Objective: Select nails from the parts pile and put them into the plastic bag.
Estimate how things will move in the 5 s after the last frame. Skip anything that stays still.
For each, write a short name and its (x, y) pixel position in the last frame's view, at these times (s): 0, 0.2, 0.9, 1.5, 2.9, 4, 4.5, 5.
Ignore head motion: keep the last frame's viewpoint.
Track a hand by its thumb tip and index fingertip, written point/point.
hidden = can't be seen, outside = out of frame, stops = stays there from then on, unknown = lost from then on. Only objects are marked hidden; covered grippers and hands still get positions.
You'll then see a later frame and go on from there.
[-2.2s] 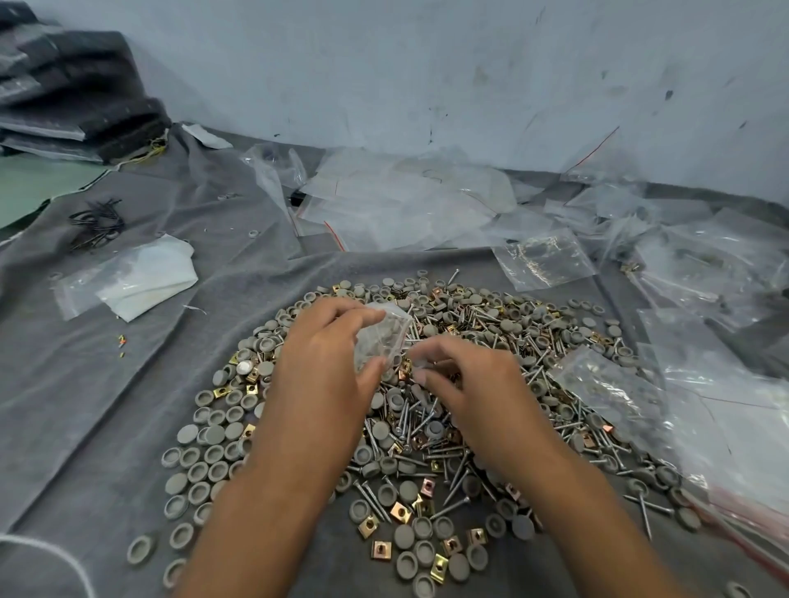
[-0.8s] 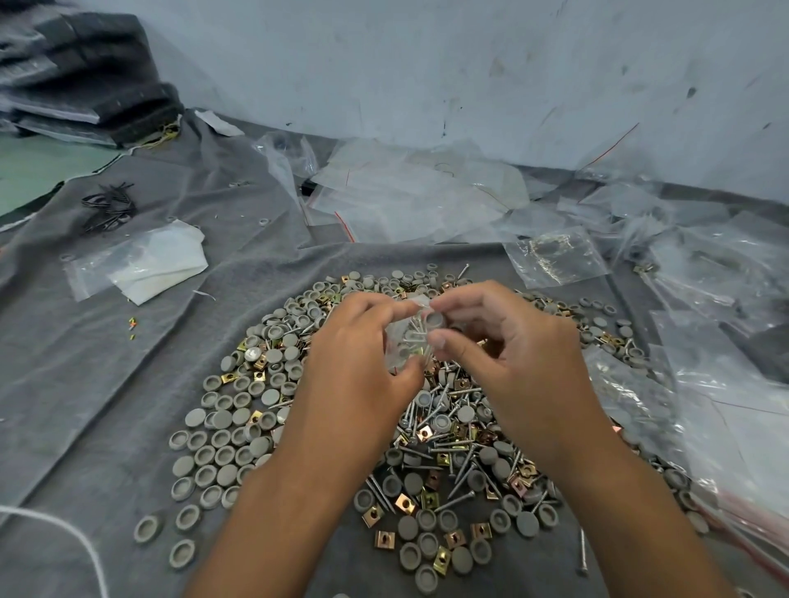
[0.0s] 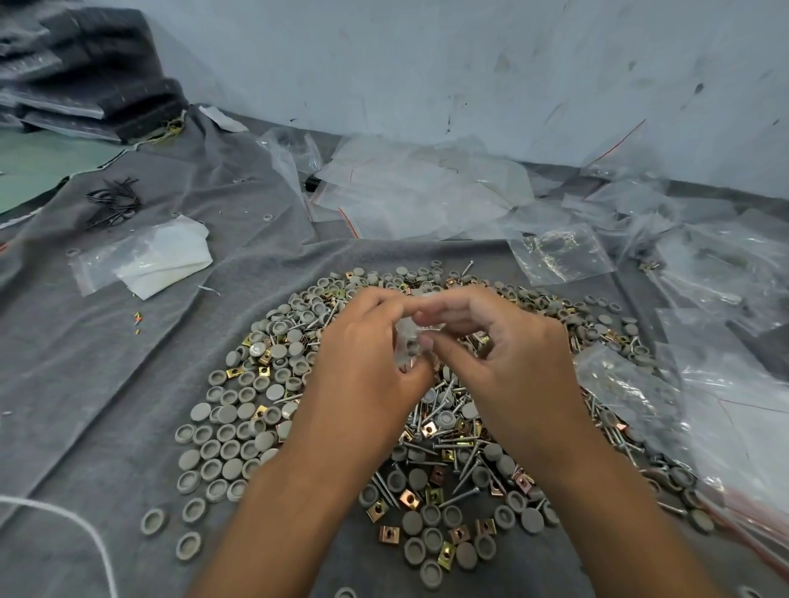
clear zip bag with red seal: (411, 342) (393, 314) (366, 301) (381, 315) (402, 327) (419, 340) (414, 331) (395, 315)
left hand: (430, 351)/(436, 309) (413, 326)/(405, 273) (374, 309)/(371, 260) (389, 333)/(385, 277) (410, 350)/(410, 289) (442, 364)/(434, 304) (432, 356)/(422, 292) (415, 339)/(401, 275)
right hand: (418, 333)/(418, 309) (456, 315)/(462, 308) (379, 398)/(373, 379) (436, 304)/(430, 293) (423, 403)/(431, 383) (443, 326)/(449, 319) (466, 322)/(467, 305) (410, 410)/(388, 388)

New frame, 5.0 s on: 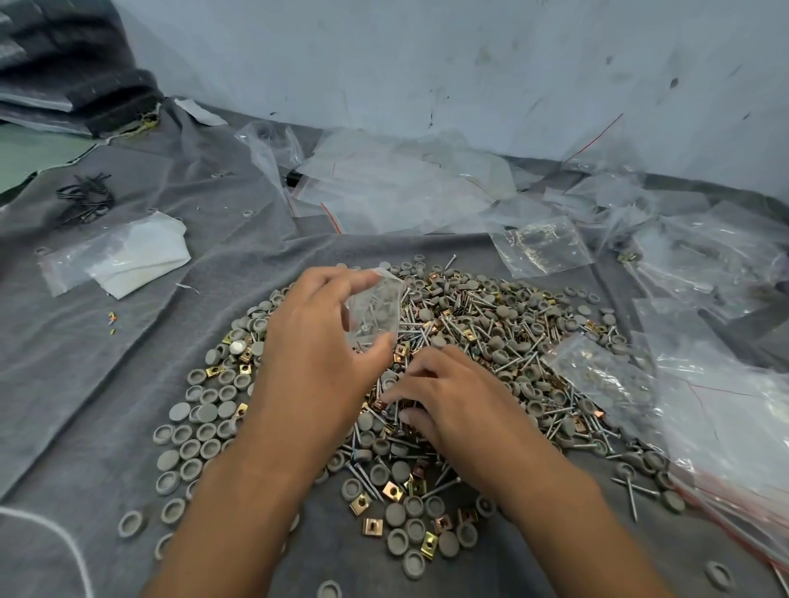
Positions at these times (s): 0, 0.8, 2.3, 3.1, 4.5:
clear zip bag with red seal: (375, 309) (377, 310) (391, 323) (399, 327) (388, 302)
left hand: (395, 333)/(381, 269) (396, 336)/(381, 271) (408, 345)/(397, 282) (410, 353)/(406, 287) (387, 342)/(384, 270)
right hand: (393, 404)/(370, 383) (402, 373)/(411, 383) (451, 349)/(451, 343) (461, 325)/(458, 335) (444, 348)/(443, 309)

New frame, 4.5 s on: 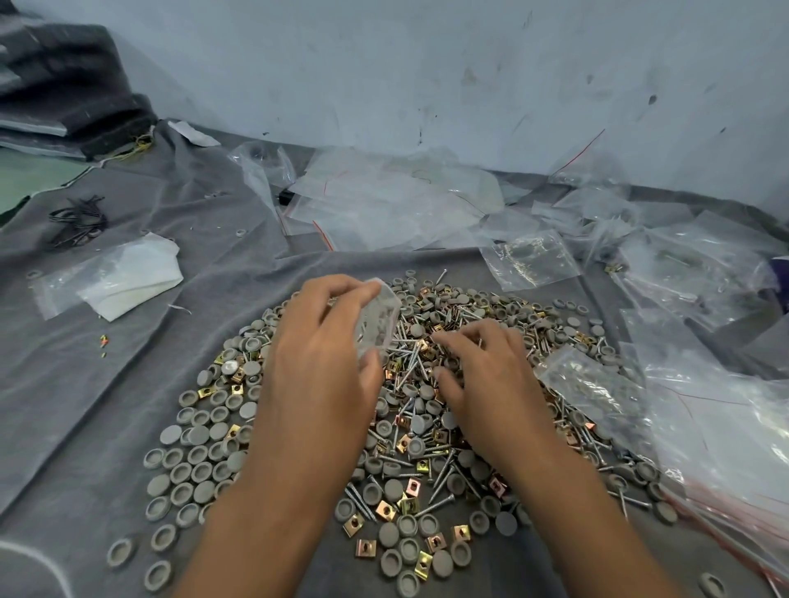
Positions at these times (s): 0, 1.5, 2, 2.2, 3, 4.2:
clear zip bag with red seal: (377, 321) (379, 334) (378, 334) (381, 337) (379, 346) (383, 339)
left hand: (377, 360)/(372, 289) (393, 359)/(379, 295) (390, 358)/(379, 293) (399, 363)/(385, 293) (401, 369)/(395, 306) (400, 366)/(387, 296)
right hand: (434, 364)/(433, 324) (430, 357)/(430, 350) (429, 355)/(430, 354) (440, 319)/(435, 319) (385, 343)/(383, 313) (427, 395)/(407, 372)

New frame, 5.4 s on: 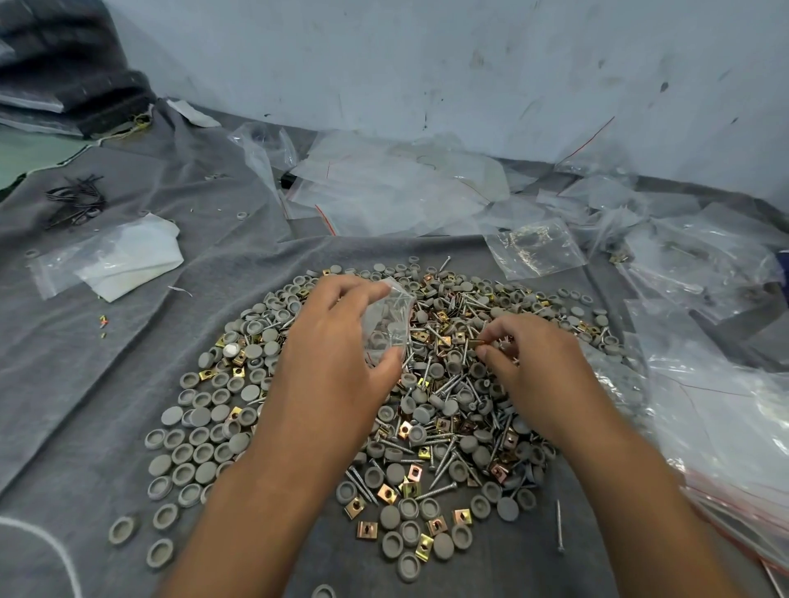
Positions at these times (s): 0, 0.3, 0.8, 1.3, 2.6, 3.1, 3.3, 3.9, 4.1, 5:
clear zip bag with red seal: (387, 323) (388, 321) (384, 321) (390, 331) (360, 308) (358, 308) (358, 308) (361, 308) (360, 308) (372, 320)
left hand: (405, 348)/(392, 280) (406, 348)/(392, 278) (402, 345)/(388, 277) (410, 355)/(399, 288) (384, 331)/(363, 265) (384, 330)/(362, 265) (386, 328)/(364, 261) (386, 328)/(365, 263) (385, 328)/(364, 261) (397, 338)/(381, 273)
right hand: (473, 343)/(475, 344) (448, 334)/(451, 335) (444, 335)/(447, 333) (403, 308)/(407, 299) (390, 348)/(399, 318) (405, 343)/(412, 338) (418, 339)/(422, 339) (413, 342)/(403, 350) (398, 351)/(402, 337) (396, 306)/(394, 307)

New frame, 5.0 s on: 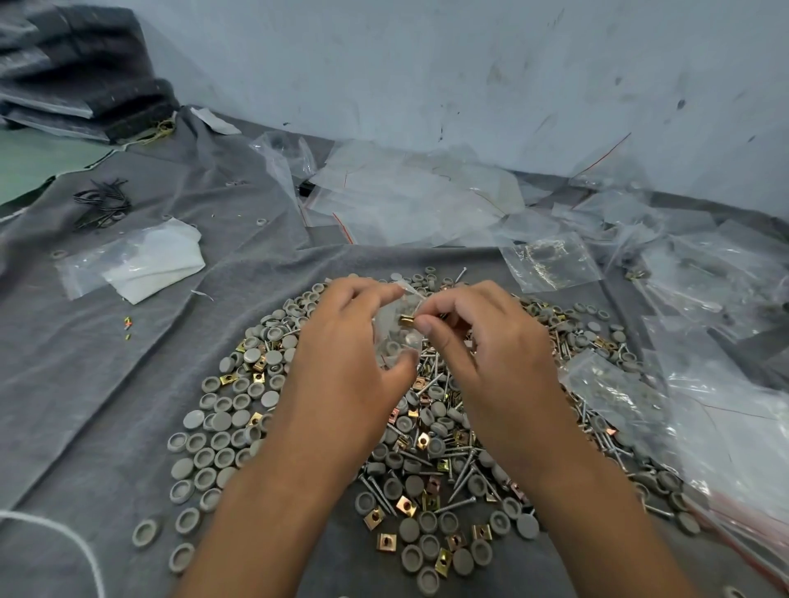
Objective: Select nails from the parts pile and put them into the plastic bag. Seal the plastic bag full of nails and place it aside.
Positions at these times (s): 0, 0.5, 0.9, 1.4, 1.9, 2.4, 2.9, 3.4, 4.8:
clear zip bag with red seal: (397, 330) (402, 329) (399, 332) (455, 350) (452, 348) (477, 384) (470, 384) (500, 359) (487, 392)
left hand: (422, 350)/(407, 284) (424, 355)/(409, 288) (421, 351)/(417, 294) (491, 348)/(469, 267) (477, 330)/(446, 290) (479, 347)/(458, 306) (481, 343)/(445, 298) (463, 323)/(433, 287) (483, 347)/(455, 299)
right hand: (423, 318)/(420, 319) (436, 305)/(441, 287) (419, 329)/(407, 291) (486, 290)/(472, 279) (532, 324)/(528, 280) (505, 331)/(517, 293) (503, 341)/(503, 300) (547, 320)/(542, 310) (486, 343)/(534, 300)

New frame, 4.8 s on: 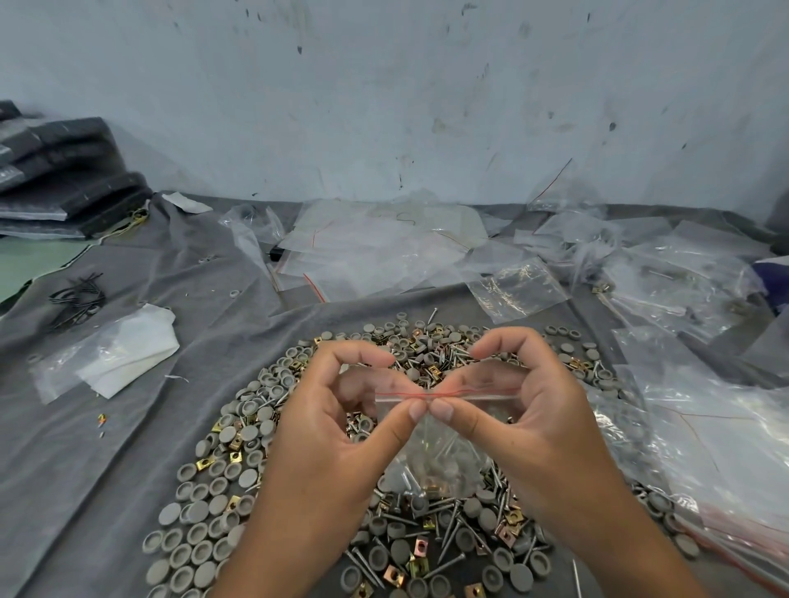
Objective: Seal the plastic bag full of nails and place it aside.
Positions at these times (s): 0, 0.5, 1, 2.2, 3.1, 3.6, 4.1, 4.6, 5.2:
clear zip bag with red seal: (435, 451) (433, 450) (430, 457) (422, 444) (449, 426) (444, 415) (643, 215) (665, 290) (665, 290)
left hand: (426, 405)/(395, 361) (431, 409)/(396, 362) (427, 412)/(395, 372) (388, 396)/(398, 342) (390, 402)/(357, 352) (391, 395)/(352, 371) (356, 372)/(341, 335) (358, 358)/(347, 339) (393, 379)/(376, 351)
right hand: (428, 401)/(468, 351) (434, 400)/(463, 336) (433, 407)/(466, 346) (476, 402)/(475, 320) (501, 374)/(513, 336) (497, 369)/(510, 336) (689, 160)/(716, 144) (638, 460)/(633, 409) (579, 446)/(593, 405)

